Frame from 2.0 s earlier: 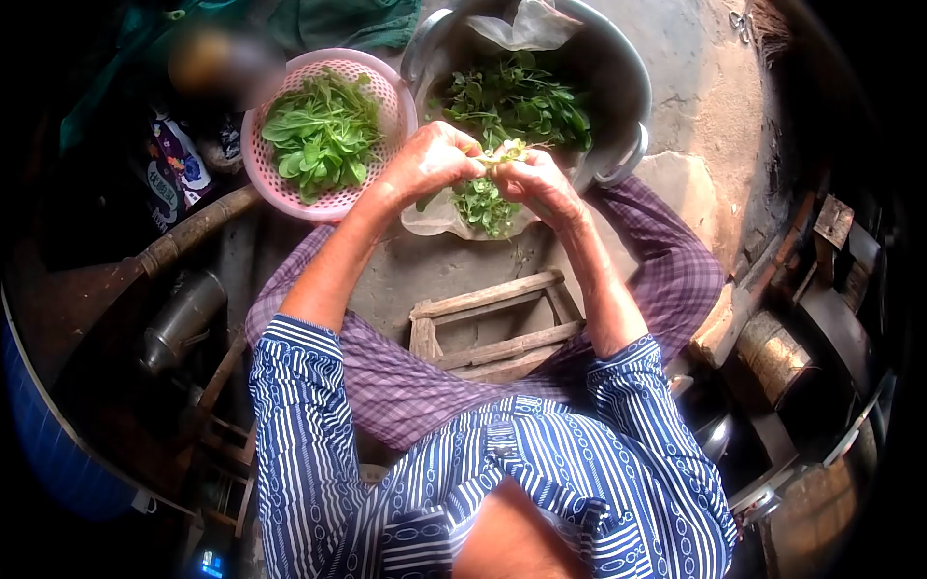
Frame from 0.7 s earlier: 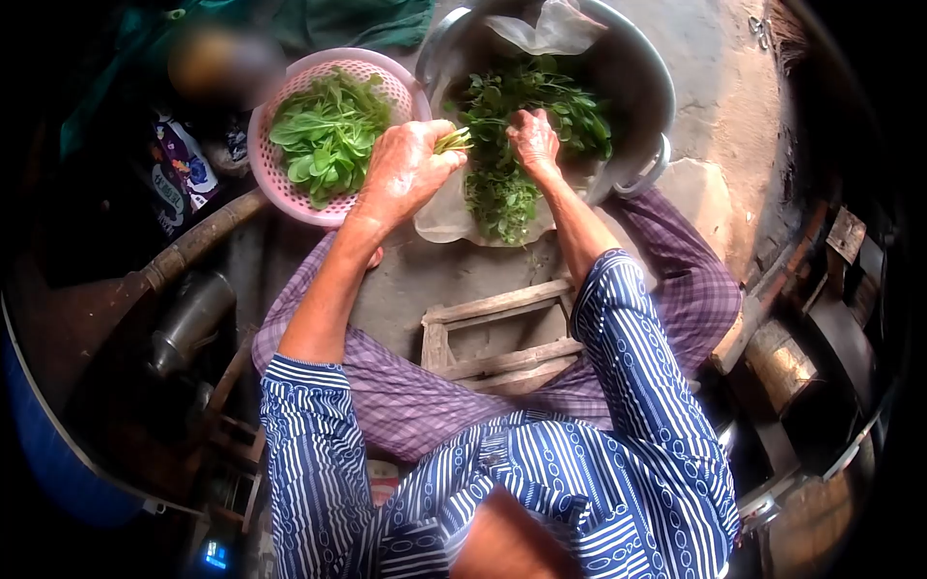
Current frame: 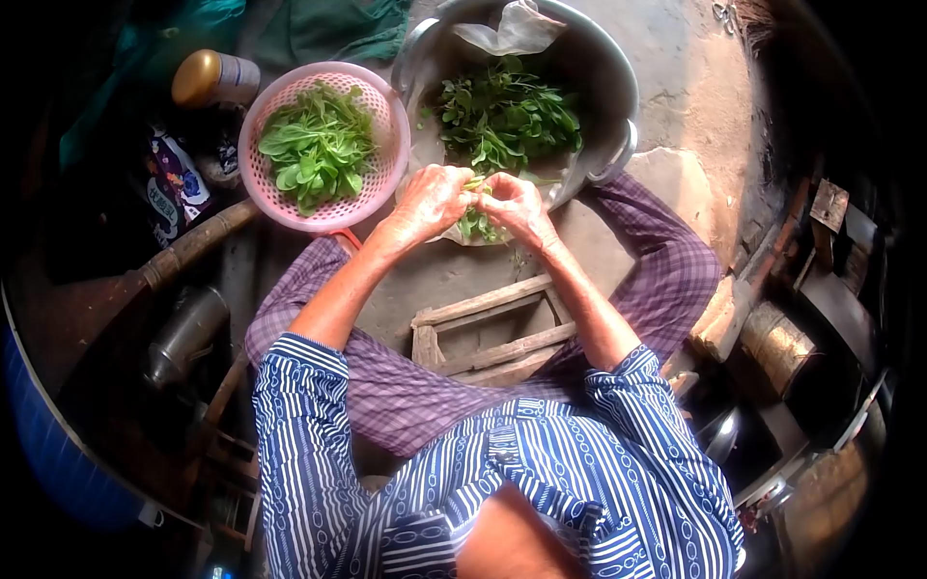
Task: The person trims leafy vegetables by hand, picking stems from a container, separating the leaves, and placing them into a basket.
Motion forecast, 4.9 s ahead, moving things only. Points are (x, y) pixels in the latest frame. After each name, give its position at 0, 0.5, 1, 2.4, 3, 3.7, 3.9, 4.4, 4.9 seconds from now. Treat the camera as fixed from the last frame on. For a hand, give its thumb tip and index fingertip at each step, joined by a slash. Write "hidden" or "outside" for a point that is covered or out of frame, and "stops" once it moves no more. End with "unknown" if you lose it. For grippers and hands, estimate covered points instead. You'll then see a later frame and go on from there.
bunch of leafy green stems: (472, 184) (443, 156) (440, 149) (448, 132) (442, 137) (436, 149) (442, 150) (433, 142) (414, 134)
leafy green sprig: hidden hidden hidden (480, 151) (462, 137) (459, 148) (462, 153) (464, 154) hidden
left hand: (470, 192)/(462, 188) (446, 169)/(439, 158) (441, 159)/(433, 148) (473, 144)/(471, 146) (456, 138)/(446, 135) (454, 138)/(458, 140) (458, 149)/(456, 149) (463, 161)/(458, 155) (432, 153)/(427, 143)
right hand: (477, 196)/(482, 199) (479, 198)/(483, 182) (487, 134)/(492, 125) (504, 131)/(484, 124) (484, 132)/(476, 128) (492, 137)/(487, 138) (489, 136)/(483, 142) (478, 160)/(478, 166) (476, 192)/(479, 193)

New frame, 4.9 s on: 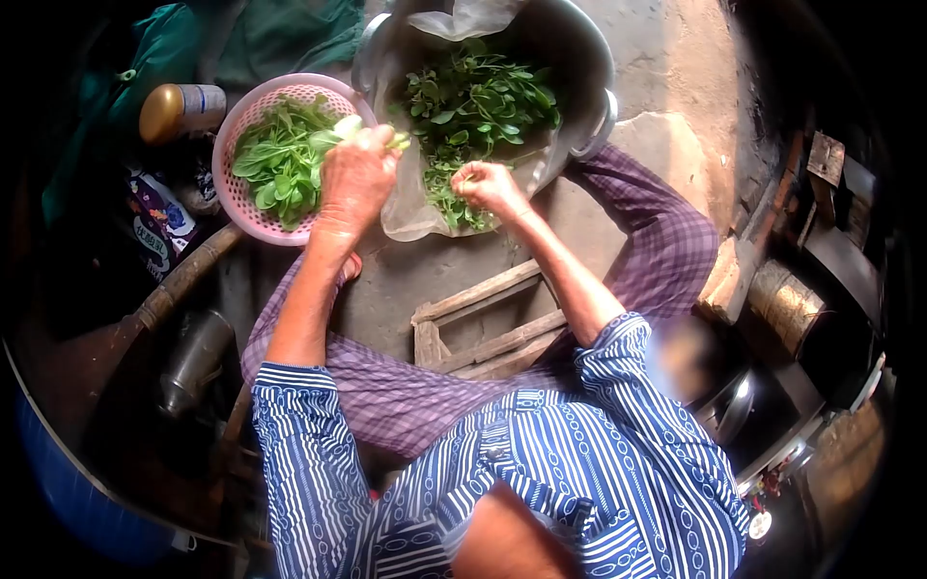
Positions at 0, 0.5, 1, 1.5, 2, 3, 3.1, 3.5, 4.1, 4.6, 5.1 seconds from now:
bunch of leafy green stems: (374, 139) (387, 137) (387, 139) (363, 144) (382, 153) (393, 144) (396, 141) (400, 135) (395, 140) (392, 158) (392, 161)
long-leaved green sprig: hidden hidden (494, 108) (440, 142) (424, 148) (438, 147) hidden hidden hidden hidden hidden
left hand: (395, 155)/(389, 146) (400, 143)/(394, 144) (407, 143)/(404, 142) (384, 130)/(377, 123) (410, 140)/(413, 133) (414, 152)/(411, 142) (414, 151)/(412, 140) (417, 151)/(417, 132) (418, 148)/(415, 136) (410, 148)/(409, 138) (416, 162)/(415, 158)
right hand: (452, 186)/(455, 185) (480, 118)/(490, 109) (492, 117)/(490, 124) (438, 158)/(429, 159) (426, 160)/(430, 168) (460, 106)/(453, 108) (437, 137)/(438, 134) (423, 133)/(423, 137) (434, 138)/(435, 129) (434, 155)/(433, 156) (433, 146)/(435, 150)

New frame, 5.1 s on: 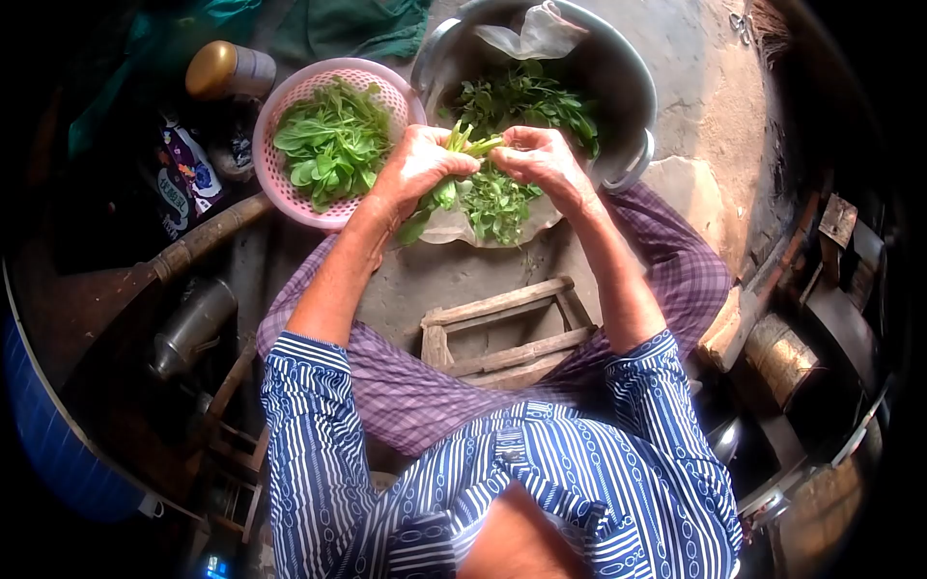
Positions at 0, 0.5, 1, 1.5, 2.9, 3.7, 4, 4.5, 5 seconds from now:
bunch of leafy green stems: (453, 159) (450, 165) (457, 164) (401, 142) hidden hidden hidden hidden hidden
left hand: (479, 164)/(476, 161) (471, 166)/(472, 164) (477, 153)/(482, 140) (413, 144)/(408, 132) (494, 190)/(515, 173) (465, 218)/(458, 217) (462, 222)/(454, 220) (459, 179)/(450, 177) (471, 182)/(460, 172)
right hand: (495, 153)/(494, 157) (493, 155)/(492, 165) (490, 154)/(484, 150) (479, 199)/(483, 196) (492, 200)/(495, 188) (474, 222)/(481, 217) (472, 230)/(480, 231) (537, 199)/(539, 193) (532, 189)/(529, 191)

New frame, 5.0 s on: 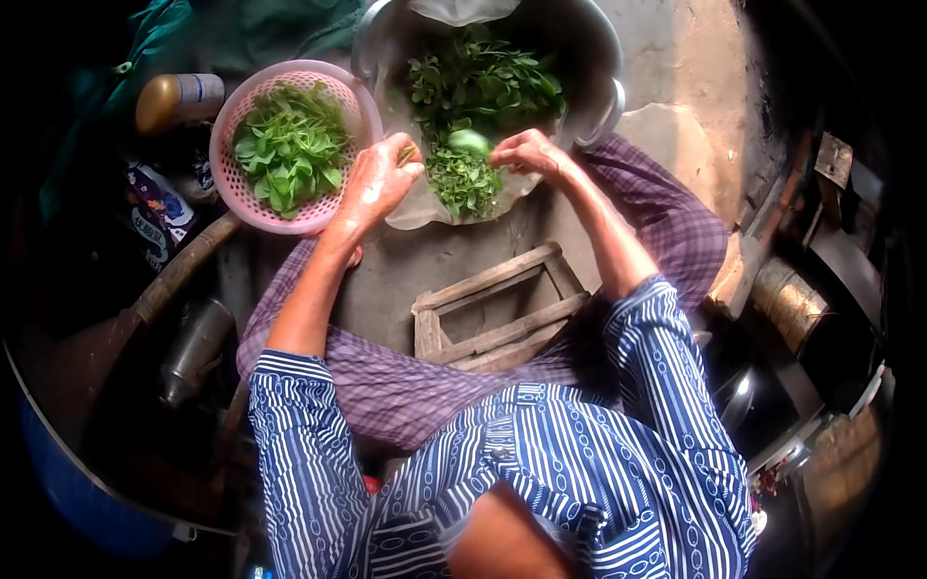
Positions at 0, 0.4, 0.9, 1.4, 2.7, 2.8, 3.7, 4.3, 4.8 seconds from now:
small bunch of broad green leaves: (469, 143) (401, 140) (384, 122) (373, 114) (398, 129) (405, 131) (453, 182) (338, 123) (337, 120)
left hand: (421, 165)/(410, 157) (404, 149)/(407, 158) (391, 131)/(400, 146) (387, 118)/(394, 136) (417, 135)/(424, 131) (426, 142)/(426, 135) (450, 197)/(458, 185) (348, 110)/(358, 111) (348, 105)/(359, 111)
right hand: (495, 160)/(493, 162) (430, 178)/(420, 180) (488, 154)/(488, 145) (488, 157)/(486, 149) (443, 195)/(437, 188) (470, 171)/(467, 156) (459, 197)/(465, 195) (446, 138)/(453, 136) (450, 112)/(450, 106)

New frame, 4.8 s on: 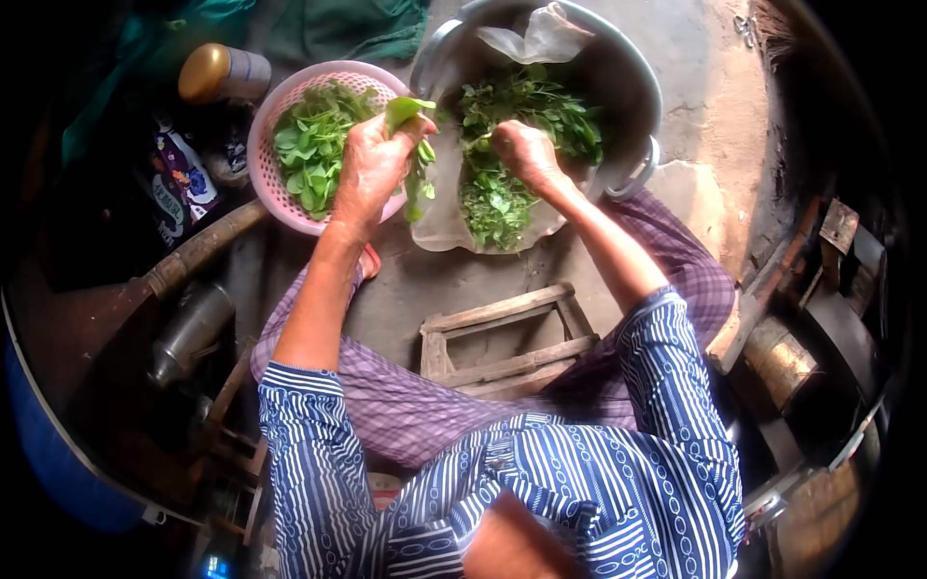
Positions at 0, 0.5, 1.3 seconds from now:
small bunch of broad green leaves: (410, 133) (444, 139) (457, 154)
pale-leaved green sprig: (488, 143) (504, 185) (479, 171)
left hand: (425, 122)/(432, 129) (470, 161)/(466, 156) (472, 178)/(472, 177)
right hand: (500, 145)/(500, 139) (542, 155)/(529, 141) (511, 205)/(504, 169)

